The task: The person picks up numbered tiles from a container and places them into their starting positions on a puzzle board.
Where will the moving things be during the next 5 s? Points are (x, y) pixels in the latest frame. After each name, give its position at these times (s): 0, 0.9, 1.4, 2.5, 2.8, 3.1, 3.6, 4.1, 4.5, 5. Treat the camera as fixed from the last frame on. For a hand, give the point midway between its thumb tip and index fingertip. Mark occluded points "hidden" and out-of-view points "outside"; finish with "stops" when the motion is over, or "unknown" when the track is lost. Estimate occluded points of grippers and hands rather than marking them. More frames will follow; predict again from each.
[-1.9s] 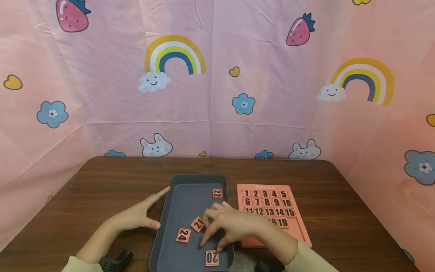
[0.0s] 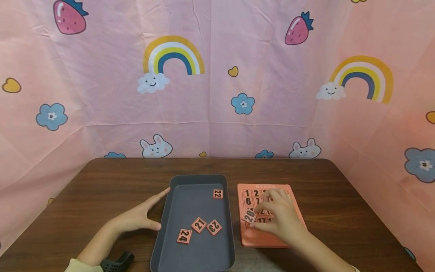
pink number tile 20: (249, 216) (293, 214) (295, 222) stops
right hand: (246, 221) (287, 221) (290, 228) (270, 219) (244, 218) (218, 221) (195, 225) (191, 225) (191, 226) (195, 222)

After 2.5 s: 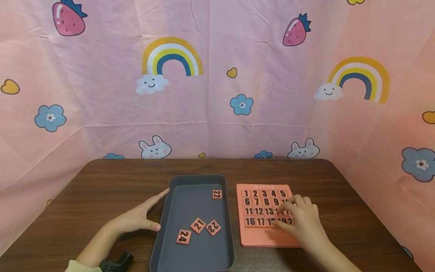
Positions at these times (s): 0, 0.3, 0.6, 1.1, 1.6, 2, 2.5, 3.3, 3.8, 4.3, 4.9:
pink number tile 21: (198, 226) (198, 226) (198, 226) (198, 226) (198, 226) (198, 226) (200, 221) (241, 219) (252, 231) stops
right hand: (269, 219) (243, 218) (217, 221) (195, 225) (191, 226) (190, 227) (194, 223) (234, 221) (245, 234) (245, 235) (242, 232)

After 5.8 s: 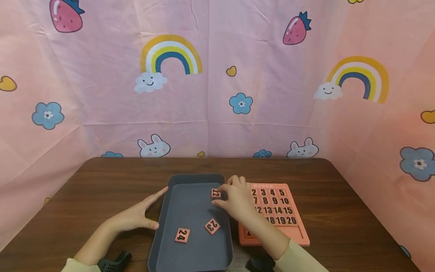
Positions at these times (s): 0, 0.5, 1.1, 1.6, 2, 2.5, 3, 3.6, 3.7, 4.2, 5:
pink number tile 22: (216, 193) (216, 193) (215, 194) (215, 190) (215, 192) (224, 203) (243, 217) (262, 229) (263, 230) (262, 232) (261, 233)
right hand: (208, 197) (208, 198) (209, 199) (208, 192) (207, 192) (216, 204) (236, 219) (254, 232) (255, 234) (254, 235) (232, 222)

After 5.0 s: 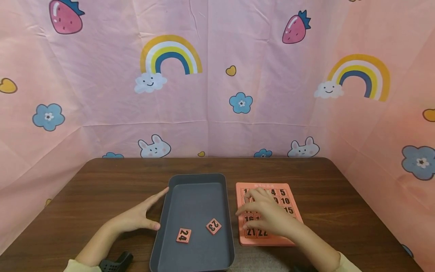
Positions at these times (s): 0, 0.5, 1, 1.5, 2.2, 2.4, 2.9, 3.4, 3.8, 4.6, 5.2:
pink number tile 23: (213, 226) (213, 226) (213, 226) (215, 230) (209, 231) (211, 229) (234, 218) (256, 221) (268, 224) (275, 233) (274, 233)
right hand: (233, 223) (208, 218) (205, 223) (206, 228) (206, 229) (208, 228) (231, 222) (251, 226) (263, 229) (270, 239) (252, 229)

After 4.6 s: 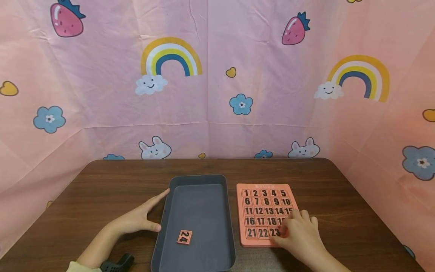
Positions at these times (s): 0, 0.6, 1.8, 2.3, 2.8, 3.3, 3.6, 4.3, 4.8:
pink number tile 24: (185, 236) (185, 236) (185, 236) (182, 236) (182, 235) (186, 233) (193, 233) (226, 231) (254, 225)
right hand: (270, 239) (252, 230) (177, 244) (177, 240) (179, 240) (183, 239) (190, 240) (223, 234) (250, 227)

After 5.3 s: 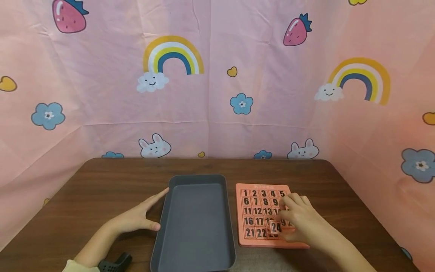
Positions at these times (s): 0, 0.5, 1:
pink number tile 24: (275, 227) (286, 234) (284, 233)
right hand: (271, 228) (280, 234) (277, 233)

